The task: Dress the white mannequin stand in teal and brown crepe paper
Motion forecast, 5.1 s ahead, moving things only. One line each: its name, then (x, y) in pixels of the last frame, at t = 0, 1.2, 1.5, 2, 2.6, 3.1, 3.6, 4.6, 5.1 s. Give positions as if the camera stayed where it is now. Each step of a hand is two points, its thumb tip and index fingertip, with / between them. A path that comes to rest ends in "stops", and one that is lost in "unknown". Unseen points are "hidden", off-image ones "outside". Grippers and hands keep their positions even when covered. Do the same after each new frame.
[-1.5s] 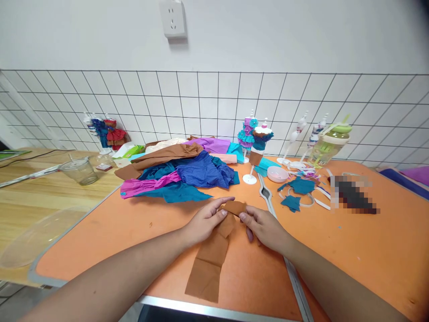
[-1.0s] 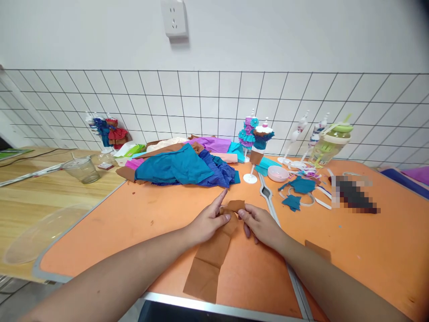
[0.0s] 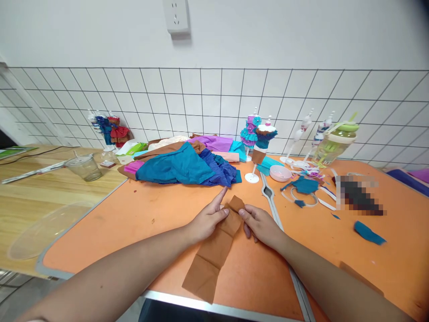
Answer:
long brown crepe paper strip: (212, 253) (212, 254) (212, 254) (206, 236) hidden hidden hidden hidden (204, 178)
black and yellow thread snips: hidden (236, 212) (237, 209) (285, 183) (318, 177) (333, 173) (240, 195) (245, 196) (247, 196)
small brown crepe paper piece: (361, 276) (361, 276) (361, 276) hidden hidden hidden hidden (406, 255) (221, 194)
small brown crepe paper rectangle: hidden (241, 208) (244, 204) (290, 174) (270, 180) (256, 184) (244, 187) (252, 189) (255, 190)
left hand: (230, 209)/(225, 188) (235, 215)/(227, 192) (234, 213)/(227, 192) (274, 281)/(297, 278) (347, 319)/(344, 301) (345, 315)/(348, 294) (367, 292)/(388, 287) (372, 242)/(368, 242) (214, 200)/(220, 190)
right hand: (239, 210)/(241, 221) (237, 210)/(233, 218) (239, 208)/(241, 223) (292, 174)/(277, 187) (321, 166)/(307, 178) (323, 171)/(324, 176) (248, 194)/(248, 196) unknown

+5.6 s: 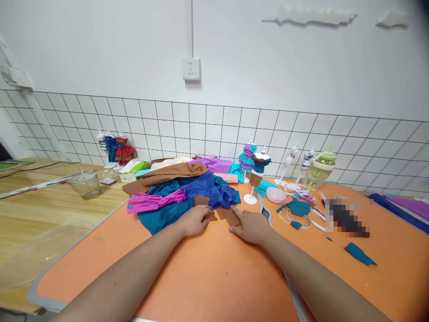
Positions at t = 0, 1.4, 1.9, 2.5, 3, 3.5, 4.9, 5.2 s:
long brown crepe paper strip: (202, 201) (198, 233) (213, 247) (218, 224) (216, 221) (219, 228) (216, 233) (216, 235)
black and yellow thread snips: hidden (251, 212) (248, 211) (251, 205) (240, 221) (241, 223) hidden hidden
small brown crepe paper piece: (211, 216) (228, 215) hidden hidden hidden hidden hidden hidden
small brown crepe paper rectangle: (229, 216) (237, 224) stops
left hand: (208, 217)/(215, 210) (215, 209)/(211, 207) (233, 233)/(234, 226) (228, 215)/(226, 221) (225, 213)/(226, 211) (229, 220)/(231, 214) (227, 216)/(230, 211) (227, 216)/(229, 207)
right hand: (232, 227)/(234, 207) (243, 216)/(239, 212) (238, 218)/(241, 218) (253, 202)/(247, 212) (240, 213)/(239, 228) (238, 213)/(239, 229) (232, 220)/(235, 233) (232, 219)/(236, 234)

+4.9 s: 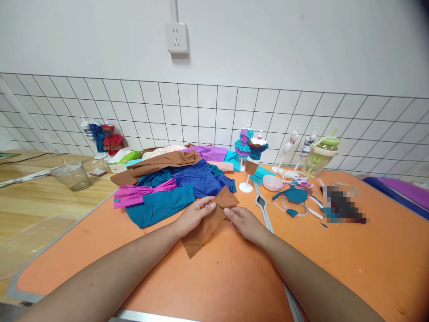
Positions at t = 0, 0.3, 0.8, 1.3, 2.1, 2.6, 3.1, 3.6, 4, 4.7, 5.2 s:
long brown crepe paper strip: (206, 224) (206, 225) (206, 226) (206, 228) (206, 228) (205, 229) (205, 230) (206, 227) (211, 220) (221, 219) (213, 200)
black and yellow thread snips: hidden hidden hidden hidden hidden hidden hidden (235, 213) (246, 199) (251, 195) (232, 209)
left hand: (218, 206)/(222, 201) (218, 206)/(222, 197) (218, 205)/(215, 211) (220, 207)/(218, 209) (222, 208)/(218, 211) (221, 208)/(217, 213) (221, 209)/(217, 215) (217, 204)/(215, 208) (214, 198)/(213, 198) (224, 219)/(228, 220) (215, 201)/(218, 200)
right hand: (223, 210)/(227, 223) (223, 209)/(227, 224) (223, 208)/(229, 223) (222, 209)/(227, 225) (223, 208)/(234, 228) (223, 209)/(227, 224) (223, 210)/(225, 222) (232, 213)/(236, 211) (246, 203)/(245, 197) (239, 197)/(241, 198) (233, 202)/(231, 218)

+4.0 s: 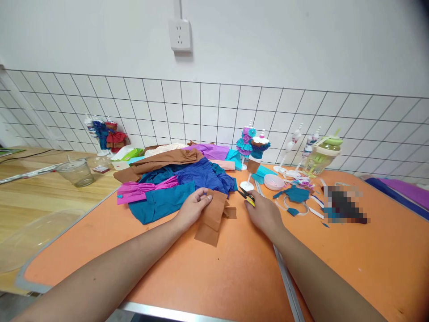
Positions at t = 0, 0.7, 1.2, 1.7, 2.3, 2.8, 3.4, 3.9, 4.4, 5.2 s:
long brown crepe paper strip: (212, 217) (222, 216) (215, 197) (215, 197) (219, 203) (220, 204) (217, 206) (216, 204) (216, 218) (213, 205)
black and yellow thread snips: (247, 198) (253, 193) (234, 207) (234, 207) (229, 208) (229, 209) (229, 208) (230, 212) stops
left hand: (215, 196)/(214, 196) (226, 216)/(229, 217) (216, 199)/(219, 198) (216, 198)/(218, 197) (221, 204)/(223, 206) (221, 204)/(224, 206) (220, 202)/(224, 207) (219, 200)/(222, 204) (224, 209)/(227, 213) (217, 197)/(221, 203)
right hand: (247, 202)/(247, 196) (240, 195)/(242, 196) (235, 200)/(232, 216) (235, 202)/(235, 217) (231, 205)/(232, 218) (229, 206)/(234, 219) (229, 207)/(235, 220) (229, 206)/(232, 222) (226, 210)/(227, 221) (230, 202)/(228, 220)

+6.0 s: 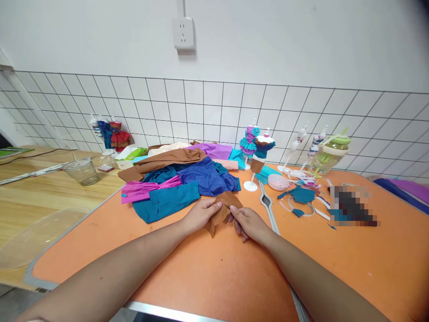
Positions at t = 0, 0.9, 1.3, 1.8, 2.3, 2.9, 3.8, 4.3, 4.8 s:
long brown crepe paper strip: (219, 213) (219, 215) (216, 219) (216, 218) (213, 218) (215, 219) (210, 211) (217, 206) (224, 215)
black and yellow thread snips: (232, 212) hidden hidden hidden hidden hidden hidden (240, 200) (243, 202)
small brown crepe paper square: hidden hidden hidden hidden hidden (232, 206) (233, 209) (233, 224) (233, 224)
left hand: (225, 203)/(227, 212) (224, 201)/(227, 208) (224, 203)/(225, 214) (226, 206)/(223, 217) (225, 203)/(224, 212) (226, 206)/(225, 217) (216, 195)/(219, 202) (219, 204)/(219, 196) (228, 214)/(226, 200)
right hand: (230, 206)/(231, 223) (229, 206)/(232, 220) (228, 208)/(230, 221) (228, 208)/(230, 220) (228, 208)/(229, 220) (226, 209)/(230, 220) (241, 213)/(238, 214) (245, 208)/(241, 200) (232, 208)/(235, 208)

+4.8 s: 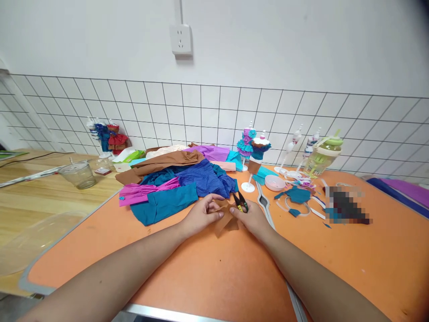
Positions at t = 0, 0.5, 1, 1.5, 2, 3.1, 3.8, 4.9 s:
long brown crepe paper strip: (223, 216) (219, 199) (215, 197) (213, 200) (216, 198) (213, 195) (215, 197) (220, 200)
black and yellow thread snips: (241, 203) (245, 198) (230, 208) (230, 210) (228, 210) (228, 207) (226, 211) (227, 211)
left hand: (226, 214)/(224, 201) (221, 204)/(224, 203) (217, 201)/(218, 199) (220, 203)/(220, 202) (219, 201)/(220, 201) (217, 199)/(218, 199) (219, 200)/(220, 200) (223, 205)/(224, 204)
right hand: (230, 208)/(233, 209) (236, 201)/(235, 197) (232, 205)/(227, 216) (230, 206)/(227, 219) stops

